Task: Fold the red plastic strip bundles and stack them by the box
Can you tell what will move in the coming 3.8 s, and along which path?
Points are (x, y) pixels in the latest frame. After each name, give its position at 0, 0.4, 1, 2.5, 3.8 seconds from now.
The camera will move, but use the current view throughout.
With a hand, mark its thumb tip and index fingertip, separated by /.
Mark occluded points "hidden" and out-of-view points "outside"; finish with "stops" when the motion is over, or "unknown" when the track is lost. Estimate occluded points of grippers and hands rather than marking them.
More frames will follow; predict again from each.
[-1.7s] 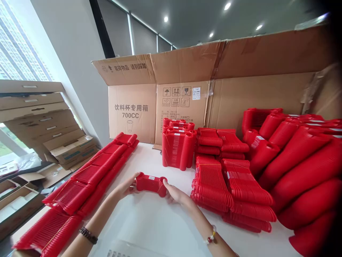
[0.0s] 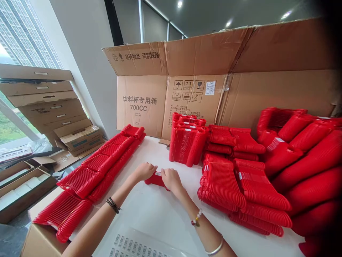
left hand: (159, 166)/(154, 175) (149, 160)/(155, 164) (149, 183)/(148, 178) (149, 182)/(149, 179) (149, 185)/(147, 182)
right hand: (163, 168)/(162, 177) (162, 168)/(162, 173) (149, 180)/(150, 168) (151, 181)/(151, 170) (162, 182)/(159, 177)

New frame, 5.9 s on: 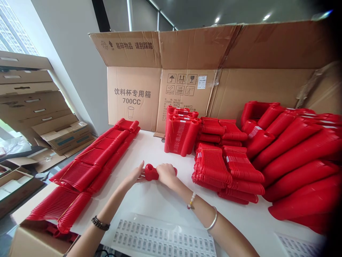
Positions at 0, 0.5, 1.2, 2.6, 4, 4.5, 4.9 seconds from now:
red plastic strip bundle: (155, 173) (155, 175) (160, 175) (159, 175) (160, 176) (162, 172) (169, 160)
left hand: (146, 160)/(152, 174) (148, 167)/(151, 163) (149, 170)/(152, 165) (150, 182)/(150, 177) (146, 186)/(150, 169) (150, 175)/(154, 163) (159, 162)/(164, 153)
right hand: (161, 175)/(159, 174) (160, 176)/(158, 176) (174, 187)/(173, 176) (172, 184)/(173, 182) (177, 184)/(171, 167) (179, 176)/(171, 166) (179, 162)/(177, 152)

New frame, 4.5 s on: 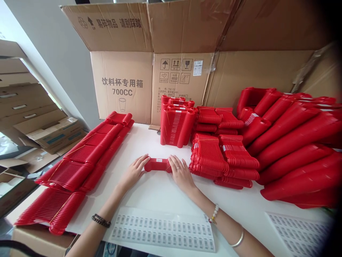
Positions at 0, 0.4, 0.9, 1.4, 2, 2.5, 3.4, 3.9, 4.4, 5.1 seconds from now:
red plastic strip bundle: (159, 165) (165, 152) (173, 146) (177, 144) stops
red plastic strip bundle: (207, 153) (207, 153) (207, 153) (207, 153) (207, 153) (207, 153) (207, 151) (201, 166) (173, 180) (152, 165)
left hand: (147, 168)/(150, 156) (156, 155)/(160, 145) (161, 150)/(166, 141) (164, 149)/(169, 139) (165, 149)/(169, 138) (194, 162)/(199, 159) (171, 142)/(173, 141) (179, 157)/(196, 152) (154, 169)/(173, 177) (138, 166)/(141, 168)
right hand: (176, 168)/(168, 157) (176, 154)/(173, 143) (172, 155)/(171, 143) (191, 202)/(197, 177) (206, 207)/(212, 184) (200, 140)/(217, 131) (197, 134)/(217, 128) (203, 130)/(216, 118) (196, 198)/(180, 145) (176, 154)/(166, 146)

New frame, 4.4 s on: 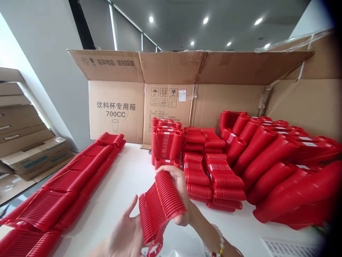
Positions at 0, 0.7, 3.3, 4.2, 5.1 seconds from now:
red plastic strip bundle: (160, 207) (140, 191) hidden (149, 189) (150, 190)
left hand: (142, 195)/(163, 203) (126, 193)/(129, 194) (135, 202)/(130, 178) (144, 193)/(145, 189) (145, 193)/(146, 189)
right hand: (178, 227)/(165, 170) (164, 177)/(154, 168) unknown

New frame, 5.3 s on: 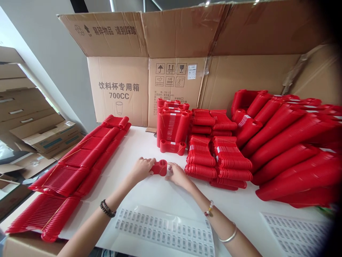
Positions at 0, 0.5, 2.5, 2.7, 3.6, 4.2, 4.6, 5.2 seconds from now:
red plastic strip bundle: (156, 168) (151, 168) (147, 163) (149, 151) (170, 136) (170, 137) stops
left hand: (152, 171)/(154, 165) (140, 177)/(137, 164) (137, 170)/(137, 165) (139, 159)/(140, 151) (162, 143)/(158, 141) stops
right hand: (166, 178)/(164, 166) (163, 174)/(162, 171) (160, 171)/(160, 167) unknown

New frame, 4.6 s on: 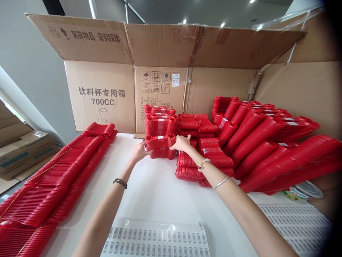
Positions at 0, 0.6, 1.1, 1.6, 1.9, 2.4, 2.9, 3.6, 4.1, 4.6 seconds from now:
red plastic strip bundle: (162, 154) (162, 154) (162, 154) (162, 154) (162, 154) (162, 154) (162, 154) (163, 152) (164, 152) (154, 161)
red plastic strip bundle: (160, 143) (161, 143) (161, 142) (163, 142) (162, 142) (162, 142) (162, 143) (162, 143) (162, 144) (150, 150)
left hand: (152, 151)/(148, 149) (152, 151)/(148, 150) (152, 150)/(148, 150) (152, 150)/(149, 150) (152, 150)/(149, 149) (150, 148)/(149, 146) (151, 150)/(150, 148) (153, 151)/(151, 150) (155, 156)/(152, 154) (143, 166)/(140, 162)
right hand: (172, 148)/(175, 146) (171, 149)/(175, 145) (170, 150)/(175, 145) (172, 147)/(176, 142) (172, 143)/(174, 138) (171, 142)/(174, 139) (171, 142)/(173, 138) (171, 143)/(174, 140) (170, 143)/(173, 140) (159, 150)/(163, 147)

